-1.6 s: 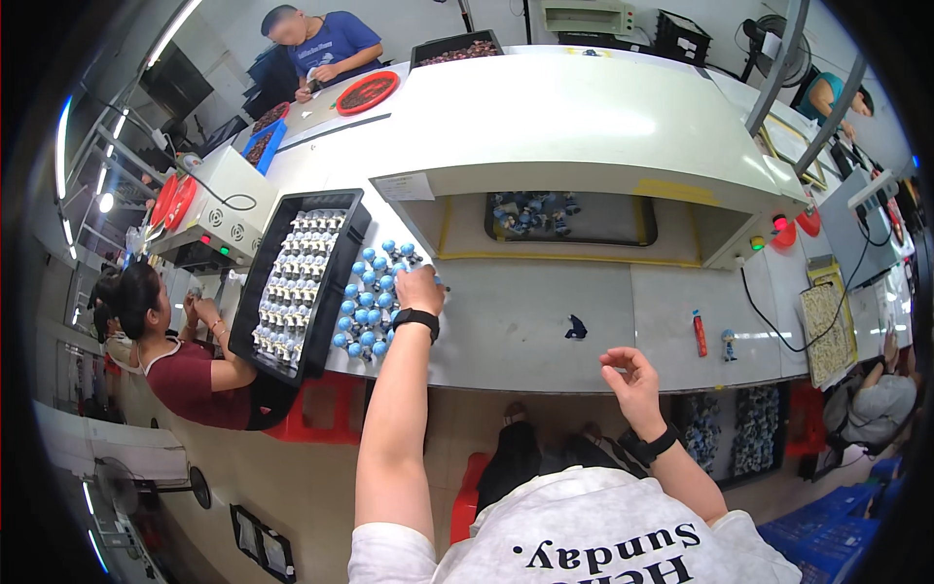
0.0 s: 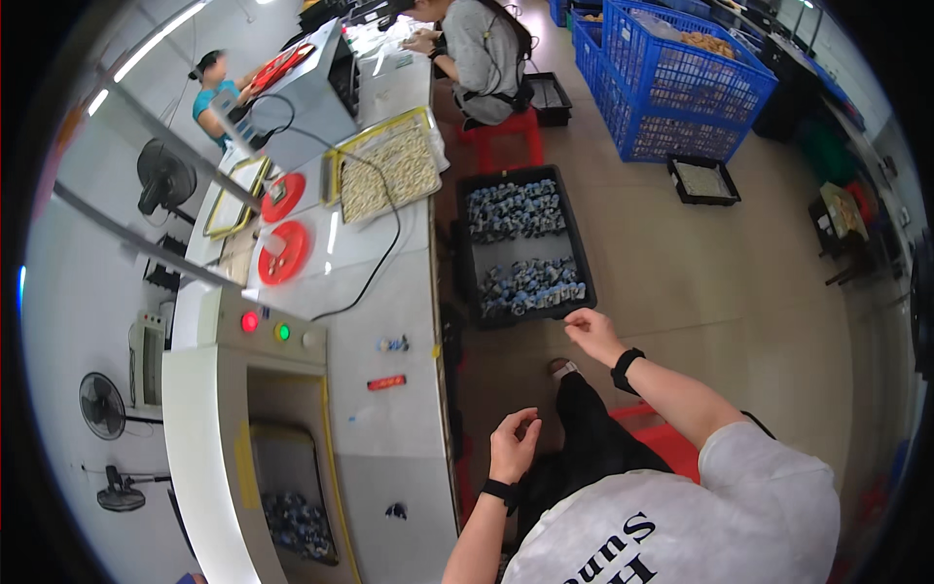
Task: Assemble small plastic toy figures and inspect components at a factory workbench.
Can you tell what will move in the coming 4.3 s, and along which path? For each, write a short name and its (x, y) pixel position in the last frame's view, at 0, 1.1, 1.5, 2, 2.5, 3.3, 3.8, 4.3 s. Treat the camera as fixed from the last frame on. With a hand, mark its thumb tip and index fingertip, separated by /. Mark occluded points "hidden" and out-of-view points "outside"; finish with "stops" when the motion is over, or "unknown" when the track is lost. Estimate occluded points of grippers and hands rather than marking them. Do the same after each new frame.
left hand: (536, 422)/(532, 410) (509, 237)/(511, 256) (516, 222)/(516, 248) (520, 221)/(521, 240) (522, 219)/(519, 238) (532, 228)/(531, 237) stops
right hand: (568, 328)/(568, 321) (547, 231)/(563, 228) (541, 228)/(564, 219) (541, 224)/(564, 219) (543, 220)/(566, 237) (548, 228)/(563, 235) (551, 224)/(560, 235) (550, 220)/(559, 236)

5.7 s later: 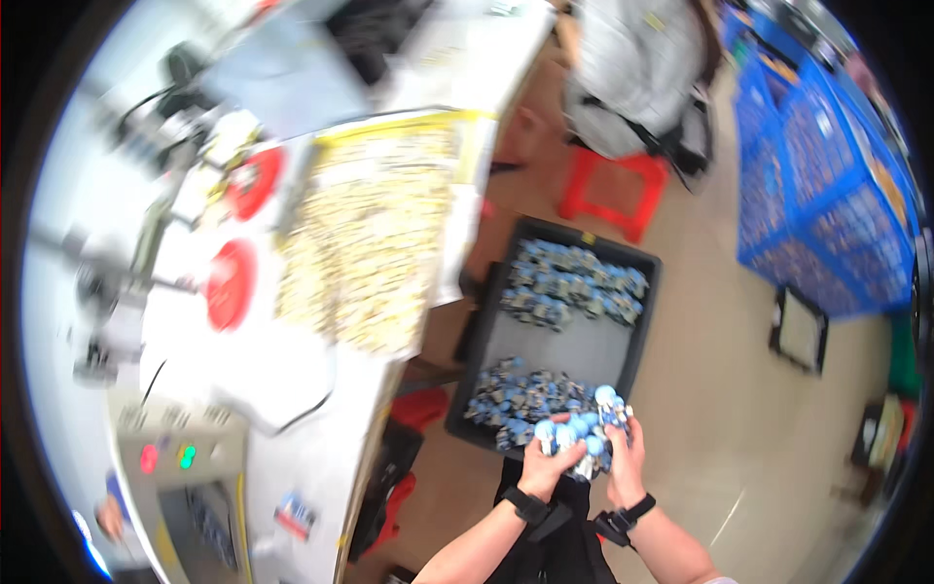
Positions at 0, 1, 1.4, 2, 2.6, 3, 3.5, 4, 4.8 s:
bunch of blue-haired toy figures: (582, 431) (211, 547) (220, 501) hidden hidden (213, 502) stops
left hand: (583, 446)/(567, 418) (201, 564)/(209, 558) (204, 510)/(219, 504) (201, 469)/(205, 464) (233, 451)/(241, 458) (231, 461)/(246, 464) (230, 507)/(225, 504) (228, 509)/(227, 501) (230, 548)/(222, 539)
right hand: (611, 426)/(622, 413) (186, 540)/(202, 518) (189, 494)/(203, 485) (220, 469)/(229, 457) (221, 454)/(224, 440) (208, 442)/(208, 425) (215, 498)/(209, 482) (213, 543)/(200, 526) (234, 530)/(229, 519)

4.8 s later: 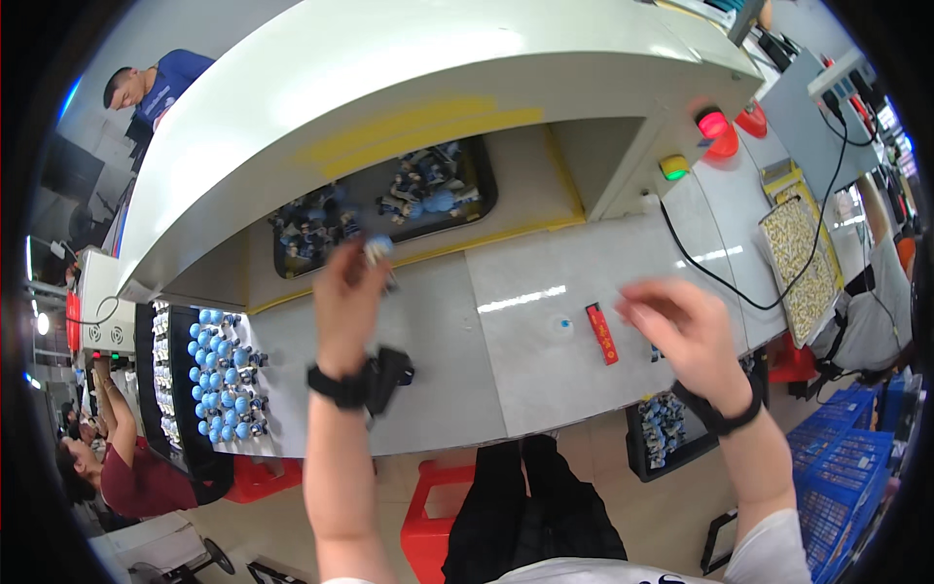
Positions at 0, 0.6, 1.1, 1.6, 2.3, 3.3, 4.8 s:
blue-haired toy figure: (381, 255) (408, 461) (392, 472) (400, 475) (486, 473) (415, 470) (434, 475)
left hand: (383, 261)/(367, 234) (414, 472)/(394, 440) (398, 483)/(379, 453) (396, 486)/(385, 456) (466, 500)/(457, 430) (383, 463)/(393, 435) (400, 460)/(411, 444)
right hand: (641, 312)/(630, 289) (450, 132)/(451, 123) (433, 140)/(440, 125) (527, 230)/(505, 214) (522, 505)/(509, 469) (438, 493)/(431, 458) (459, 483)/(444, 463)

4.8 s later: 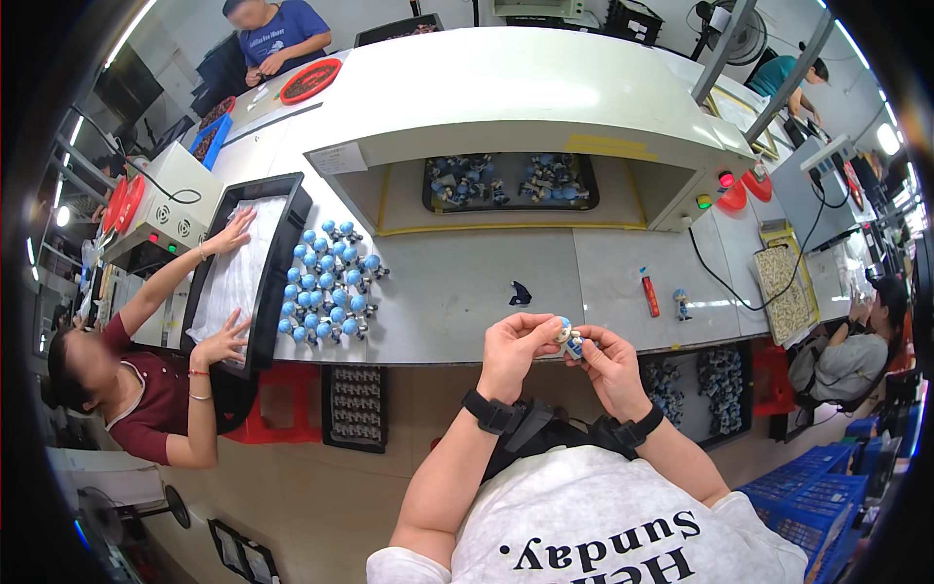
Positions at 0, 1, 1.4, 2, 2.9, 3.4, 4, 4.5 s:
left hand: (552, 320)/(554, 317) (540, 326)/(549, 314) (550, 330)/(556, 314) (557, 340)/(559, 312) (550, 353)/(554, 324) (552, 346)/(555, 321) (545, 322)/(555, 313) (545, 321)/(558, 313)
right hand: (586, 342)/(573, 333) (572, 348)/(572, 332) (586, 336)/(580, 329) (582, 346)/(583, 332) (572, 361)/(582, 342) (580, 352)/(585, 335) (574, 350)/(572, 342) (573, 348)/(573, 340)

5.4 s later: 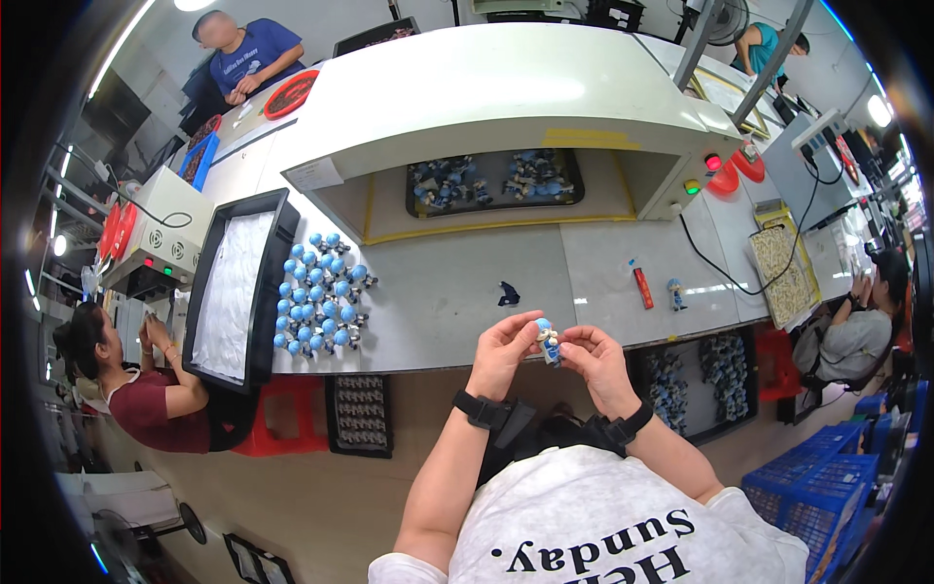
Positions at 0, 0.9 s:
blue-haired toy figure: (549, 340) (521, 324)
right hand: (566, 345)/(566, 333) (606, 282)/(620, 268)

